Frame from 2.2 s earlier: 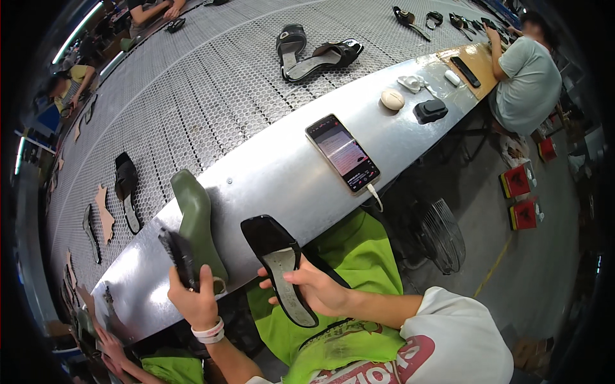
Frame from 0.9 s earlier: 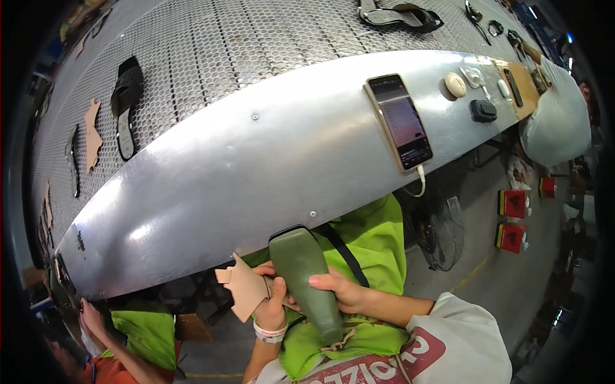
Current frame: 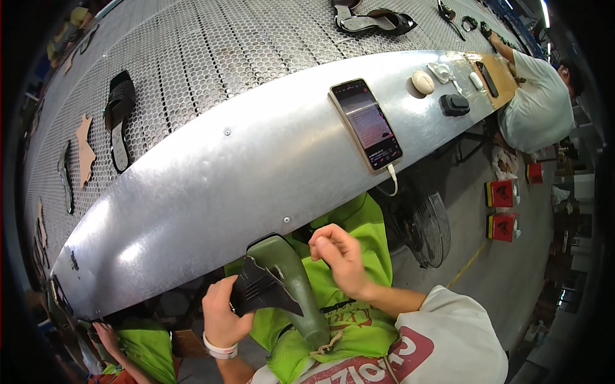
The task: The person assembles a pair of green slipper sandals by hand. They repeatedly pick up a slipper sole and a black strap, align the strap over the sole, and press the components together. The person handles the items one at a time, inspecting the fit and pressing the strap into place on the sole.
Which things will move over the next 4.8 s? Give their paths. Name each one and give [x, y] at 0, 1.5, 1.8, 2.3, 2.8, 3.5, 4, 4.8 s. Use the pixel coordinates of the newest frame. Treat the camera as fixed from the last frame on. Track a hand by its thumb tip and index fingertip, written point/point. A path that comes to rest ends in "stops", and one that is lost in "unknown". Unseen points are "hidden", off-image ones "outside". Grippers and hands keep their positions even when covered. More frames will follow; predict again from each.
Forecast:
green shoe last: [293, 288] [276, 307] [268, 323] [266, 347] [271, 327] [269, 345] [279, 345] [276, 337]
black and grey sandal sole: [285, 278] [269, 295] [259, 305] [250, 320] [256, 287] [259, 310] [269, 310] [260, 294]
black buckle strap with tan lining: [261, 290] [277, 289] [275, 303] [287, 330] [261, 315] [261, 337] [269, 322] [256, 319]
left hand: [252, 305]/[242, 280] [229, 280]/[237, 280] [220, 288]/[231, 285] [231, 303]/[234, 305] [237, 298]/[238, 299] [256, 324]/[255, 315] [264, 343]/[268, 330] [264, 346]/[267, 314]
right hand: [312, 247]/[304, 242] [283, 257]/[277, 256] [271, 275]/[268, 274] [257, 321]/[260, 317] [280, 296]/[274, 278] [261, 317]/[261, 291] [281, 307]/[261, 291] [237, 310]/[229, 278]

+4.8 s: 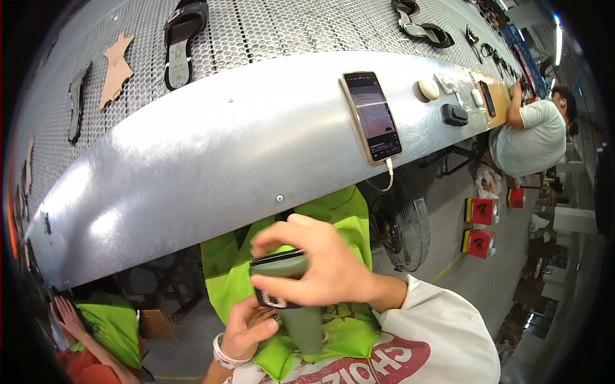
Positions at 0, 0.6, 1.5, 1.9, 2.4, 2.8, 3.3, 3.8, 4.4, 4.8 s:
green shoe last: [300, 312] [256, 324] [245, 314] [247, 314] [251, 313] [261, 312] [267, 318] [244, 288] [218, 276] [119, 181]
black and grey sandal sole: [283, 264] [239, 297] [245, 305] [246, 308] [250, 305] [262, 304] [272, 307] [233, 258] outside outside
black buckle strap with tan lining: [277, 293] [239, 298] [257, 294] [260, 295] [263, 292] [282, 293] [297, 297] [214, 277] outside outside
left hand: [279, 324]/[279, 289] [245, 338]/[270, 299] [190, 300]/[216, 276] [200, 307]/[215, 276] [211, 314]/[221, 280] [242, 322]/[228, 274] [278, 342]/[234, 277] [262, 324]/[240, 260] [240, 302]/[204, 269] [124, 231]/[90, 201]
right hand: [265, 280]/[259, 242] [279, 297]/[288, 297] [274, 299]/[255, 270] [260, 310]/[246, 273] [264, 323]/[251, 271] [282, 327]/[267, 269] [291, 318]/[274, 274] [278, 325]/[283, 267] outside/[291, 1] [422, 107]/[424, 89]

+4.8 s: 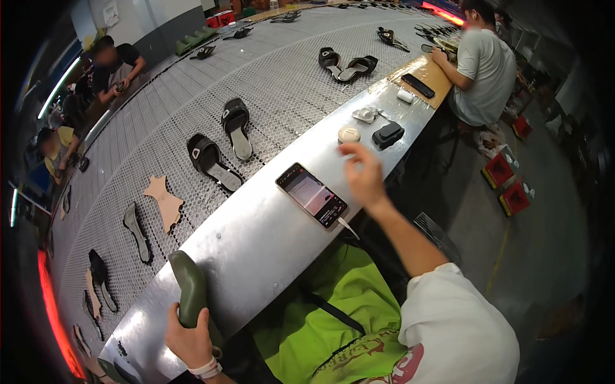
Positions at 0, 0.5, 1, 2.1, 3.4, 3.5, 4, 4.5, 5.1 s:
green shoe last: [192, 293] [170, 313] [170, 313] [170, 313] [170, 313] [170, 313] [170, 313] [170, 313] [159, 322]
smartphone with charging cable: [311, 195] [311, 195] [297, 199] [279, 196] [237, 244] stops
small black case: [387, 135] [387, 138] [248, 252] [261, 209] [221, 238] stops
left hand: [205, 318]/[178, 307] [241, 294]/[221, 278] [261, 265]/[235, 249] [273, 216]/[246, 192] outside/[312, 380] outside outside outside/[212, 383] [180, 355]/[156, 349]
right hand: [347, 160]/[339, 147] [398, 146]/[381, 127] [297, 229]/[297, 178] [284, 223]/[300, 177] [353, 297]/[351, 302] [353, 293]/[352, 299] [361, 301]/[359, 305] [344, 288]/[343, 289] [168, 227]/[165, 216]

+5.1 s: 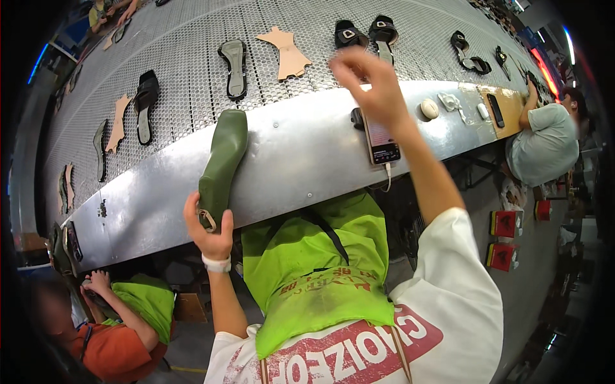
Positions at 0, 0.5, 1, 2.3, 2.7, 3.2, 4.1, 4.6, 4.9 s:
green shoe last: [222, 165] [218, 171] [212, 171] [199, 160] [199, 160] [191, 207] [251, 263] [244, 266] [244, 267]
black and grey sandal sole: [234, 69] [234, 69] [234, 69] [230, 220] [272, 223] [256, 216] [249, 257] stops
black buckle strap with tan lining: [285, 53] [285, 53] [251, 52] [217, 267] [147, 209] [159, 233] [214, 257] [209, 259] [214, 259]
left hand: [222, 212]/[197, 197] [215, 212]/[195, 202] [208, 214]/[187, 204] [217, 272]/[214, 256] [165, 228]/[148, 208] [197, 236]/[177, 219] [237, 264]/[233, 260] [235, 265]/[231, 260] [236, 265]/[225, 253]
right hand: [333, 75]/[330, 65] [251, 62]/[280, 48] [216, 96]/[250, 69] [258, 262]/[255, 218] [270, 252]/[263, 222] [254, 234]/[254, 202] [261, 269]/[246, 271] [255, 272]/[242, 265] [256, 271]/[259, 251]

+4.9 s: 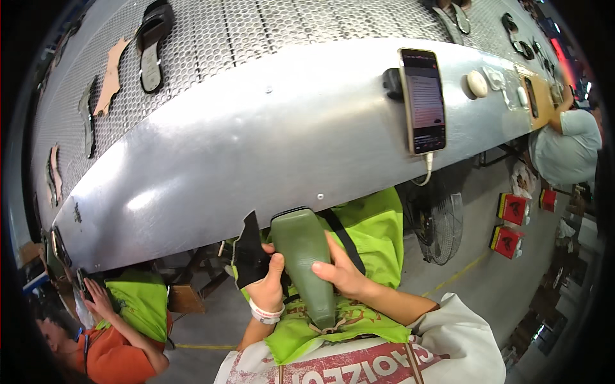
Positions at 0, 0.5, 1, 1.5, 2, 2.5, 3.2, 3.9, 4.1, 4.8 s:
green shoe last: [306, 264] [303, 268] [295, 271] [274, 284] [274, 284] [274, 284] [273, 293] [262, 336] [261, 333] [254, 337]
black and grey sandal sole: [301, 254] [296, 255] [289, 259] [265, 228] [265, 228] [265, 228] [256, 235] [246, 303] [245, 300] [258, 291]
black buckle strap with tan lining: [249, 252] [243, 253] [238, 257] [281, 276] [289, 307] [283, 296] [281, 275] [279, 318] [277, 316] [265, 315]
smartphone with charging cable: [423, 101] [416, 102] [413, 102] [373, 110] stops
left hand: [277, 255]/[260, 241] [273, 258]/[258, 248] [267, 261]/[254, 252] [268, 291]/[260, 269] [270, 314]/[270, 299] [246, 287]/[240, 283] [228, 258]/[240, 261] [228, 281]/[233, 286] [231, 277]/[236, 283] [243, 297]/[243, 297]
right hand: [314, 266]/[307, 236] [431, 138]/[448, 112] [424, 151]/[438, 121] [322, 292]/[327, 252] [310, 307]/[299, 297] [318, 277]/[318, 267] [292, 244]/[285, 246] [257, 309]/[261, 299] [259, 309]/[260, 297] [269, 284]/[288, 264]

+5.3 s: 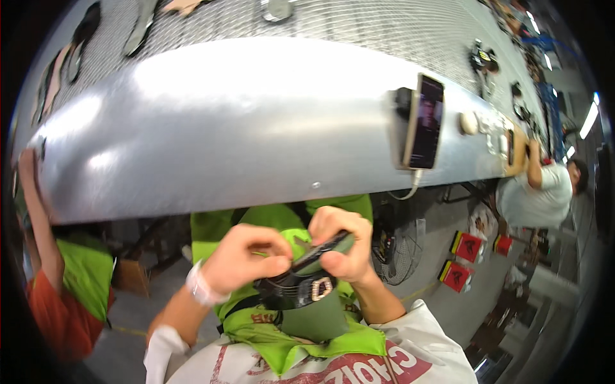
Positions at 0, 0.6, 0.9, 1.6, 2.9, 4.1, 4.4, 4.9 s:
green shoe last: [320, 302] [322, 299] [318, 302] [321, 296] [238, 312] [242, 307] [239, 305] [234, 303]
black and grey sandal sole: [317, 253] [325, 248] [331, 248] [321, 243] [243, 292] [243, 296] [240, 294] [235, 292]
black buckle strap with tan lining: [296, 289] [308, 276] [318, 273] [301, 276] [236, 309] [264, 282] stops
left hand: [286, 263]/[285, 262] [267, 291]/[275, 284] [286, 287]/[288, 289] [282, 300]/[284, 279] [230, 326]/[249, 263] [200, 281]/[226, 256] [200, 283]/[222, 254] [208, 298]/[214, 250]
right hand: [314, 260]/[322, 243] [336, 258]/[315, 237] [359, 255]/[331, 239] [311, 262]/[306, 238] [270, 320]/[257, 288] [256, 300]/[251, 253] [254, 305]/[252, 251] [248, 314]/[251, 251]

